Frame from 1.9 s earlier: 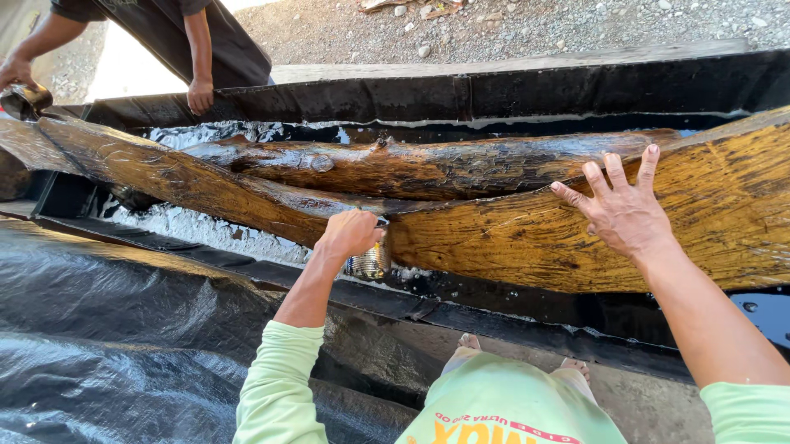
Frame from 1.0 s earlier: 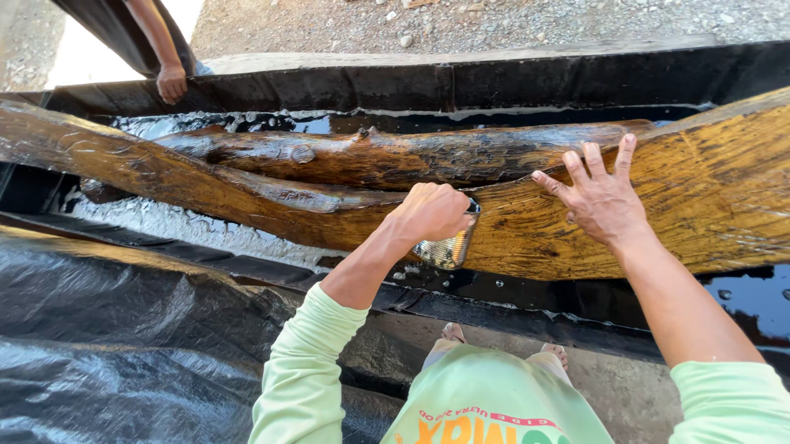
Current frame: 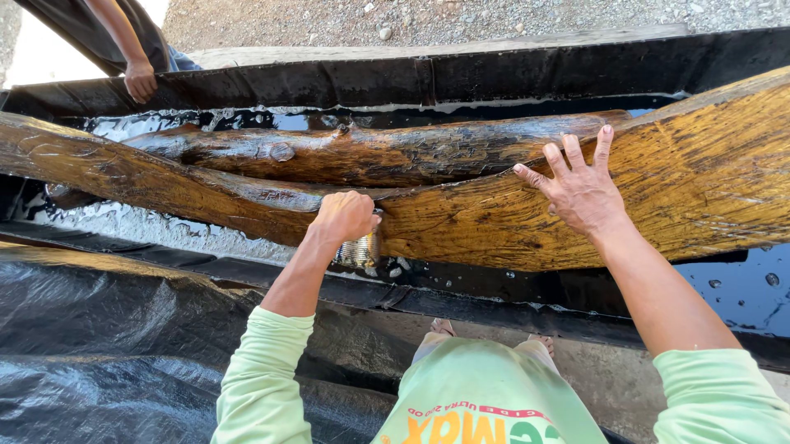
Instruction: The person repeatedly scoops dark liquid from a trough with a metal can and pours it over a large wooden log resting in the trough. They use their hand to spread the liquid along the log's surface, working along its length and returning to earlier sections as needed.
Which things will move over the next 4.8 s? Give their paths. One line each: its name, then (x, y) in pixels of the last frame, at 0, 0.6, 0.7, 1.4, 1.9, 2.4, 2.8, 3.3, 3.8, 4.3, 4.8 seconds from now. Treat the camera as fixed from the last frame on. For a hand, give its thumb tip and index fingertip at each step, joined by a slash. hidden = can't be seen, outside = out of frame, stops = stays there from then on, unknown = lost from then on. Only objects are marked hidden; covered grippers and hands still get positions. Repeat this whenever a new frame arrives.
ribbed metal can: (360, 244) (418, 240) (432, 239) (385, 241) (463, 233) (441, 233) (470, 234) (414, 240) (463, 245) (405, 261) (538, 279)
left hand: (380, 220)/(358, 222) (440, 218)/(414, 221) (455, 217)/(430, 217) (411, 215)/(387, 217) (491, 211)/(468, 206) (475, 211)/(451, 206) (503, 213)/(477, 206) (444, 216)/(423, 213) (491, 224)/(468, 216) (436, 240)/(418, 233) (534, 297)/(525, 289)
right hand: (550, 200)/(516, 168) (547, 199)/(515, 169) (548, 199)/(515, 169) (547, 200)/(514, 168) (545, 196)/(516, 167) (542, 184)/(511, 166) (542, 182)/(511, 166) (545, 183)/(511, 166) (543, 188)/(512, 167) (543, 188)/(511, 167) (582, 205)/(575, 158)

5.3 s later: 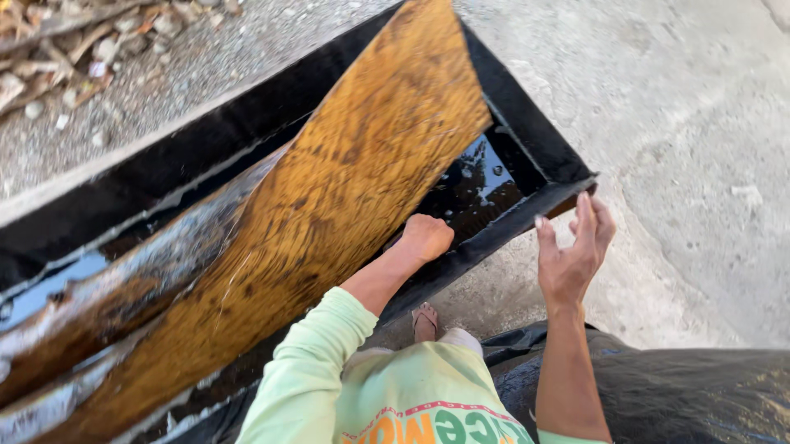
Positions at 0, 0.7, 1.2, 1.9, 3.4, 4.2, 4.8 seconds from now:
ribbed metal can: hidden hidden (467, 212) (206, 350) (155, 384) (146, 393) (119, 417)
left hand: (441, 239)/(438, 242) (451, 219)/(451, 224) (458, 234)/(455, 228) (222, 343)/(210, 350) (165, 348)/(147, 358) (148, 357)/(133, 364) (116, 373)/(118, 383)
right hand: (539, 222)/(581, 194) (559, 286)/(593, 270) (531, 257)/(562, 233) (291, 265)/(283, 207) (277, 263)/(311, 206) (235, 309)/(192, 303) (240, 306)/(197, 301)

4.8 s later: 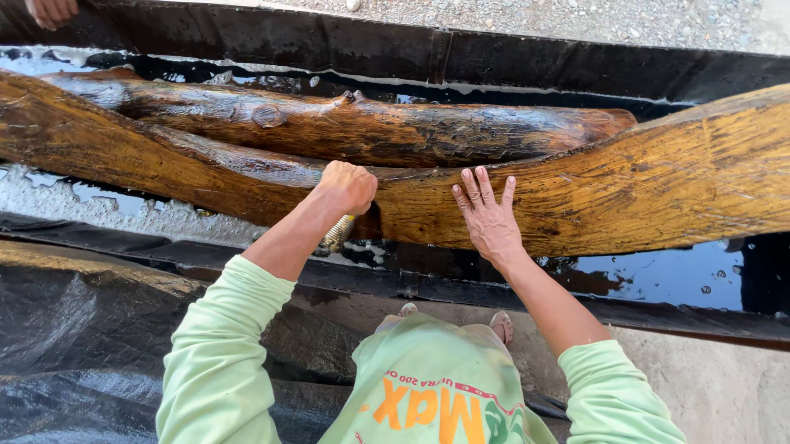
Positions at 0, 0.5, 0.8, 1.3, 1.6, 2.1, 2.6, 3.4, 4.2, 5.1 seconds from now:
ribbed metal can: (342, 223) (468, 228) (609, 259) (627, 262) (634, 264) (644, 266) (743, 293) (433, 204) (390, 213) (330, 225)
left hand: (365, 190)/(357, 199) (491, 231)/(475, 220) (607, 274)/(596, 262) (691, 286)/(679, 286) (693, 278)/(679, 279) (704, 282)/(686, 279) (735, 308)/(725, 299) (436, 215)/(425, 211) (400, 204)/(387, 203) (348, 208)/(335, 204)
right hand: (479, 213)/(455, 183) (540, 243)/(572, 204) (717, 310)/(780, 312) (785, 421)/outside (772, 429)/outside (765, 420)/outside (786, 379)/outside (476, 221)/(465, 187) (440, 223)/(420, 197) (458, 209)/(428, 186)

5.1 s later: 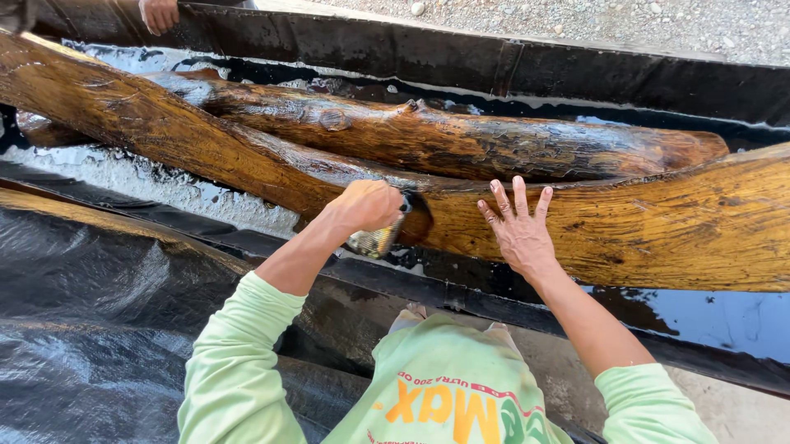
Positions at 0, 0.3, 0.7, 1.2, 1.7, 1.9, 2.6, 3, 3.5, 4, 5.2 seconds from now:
ribbed metal can: (379, 231) (395, 231) (324, 226) (303, 218) (289, 194) (287, 193) (458, 246) (622, 299) (644, 323) (640, 313) (763, 326)
left hand: (398, 215)/(386, 210) (405, 212)/(391, 215) (346, 202)/(335, 202) (320, 180)/(317, 188) (339, 182)/(338, 189) (341, 182)/(339, 189) (451, 261)/(444, 252) (602, 308)/(605, 304) (684, 330)/(680, 328) (677, 317)/(676, 315) (737, 334)/(740, 331)
right hand: (510, 225)/(480, 200) (509, 226)/(480, 200) (507, 227)/(479, 200) (511, 227)/(481, 200) (512, 227)/(480, 201) (512, 227)/(479, 201) (563, 257)/(585, 224) (721, 368)/(777, 371) outside outside outside

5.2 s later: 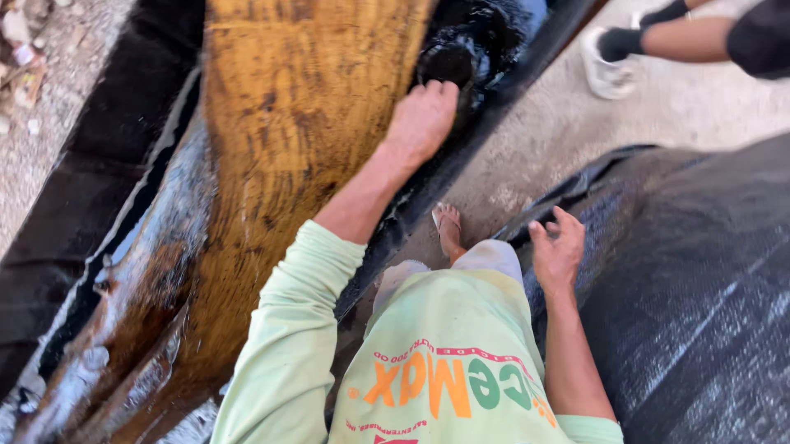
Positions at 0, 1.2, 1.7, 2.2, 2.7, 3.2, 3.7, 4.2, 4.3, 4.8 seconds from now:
ribbed metal can: (447, 76) (113, 312) (171, 245) (186, 150) (171, 202) (135, 330) (98, 394) (84, 414) (84, 396) (227, 295)
left hand: (445, 104)/(445, 97) (117, 316)/(113, 317) (164, 243)/(166, 244) (190, 149)/(182, 148) (169, 198)/(159, 200) (119, 317)/(123, 320) (59, 383)/(71, 388) (52, 395)/(54, 401) (66, 383)/(65, 394) (229, 313)/(219, 317)
right hand: (534, 226)/(556, 208) (279, 207)/(220, 174) (277, 210)/(224, 179) (269, 212)/(220, 182) (271, 213)/(221, 181) (278, 210)/(226, 179) (281, 207)/(227, 179) (276, 213)/(223, 185) (275, 214)/(222, 186) (302, 167)/(266, 121)

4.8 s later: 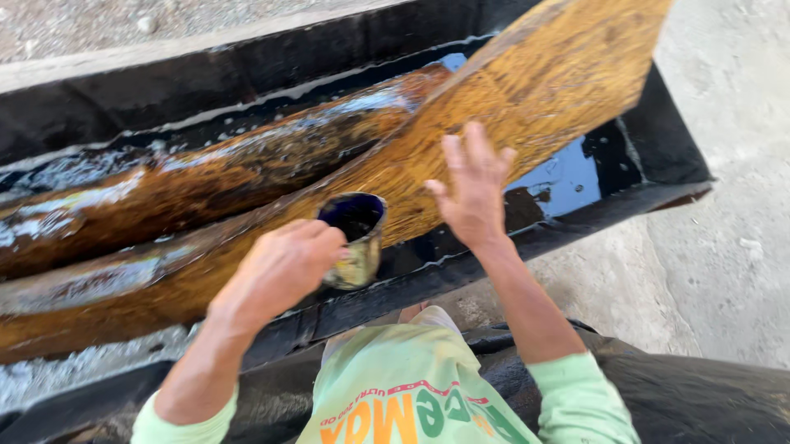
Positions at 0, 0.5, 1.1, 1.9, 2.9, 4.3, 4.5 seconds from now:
ribbed metal can: (352, 241) (523, 208) (540, 198) (549, 179) (295, 234) outside outside
left hand: (342, 256)/(330, 254) (527, 220)/(524, 212) (544, 188)/(535, 192) (551, 194)/(548, 195) (296, 248)/(287, 247) outside outside
right hand: (434, 188)/(453, 145) (596, 299)/(630, 300) (561, 324)/(587, 324) (561, 322)/(585, 319) (369, 234)/(351, 196) (232, 260)/(186, 256) (233, 262)/(187, 257)

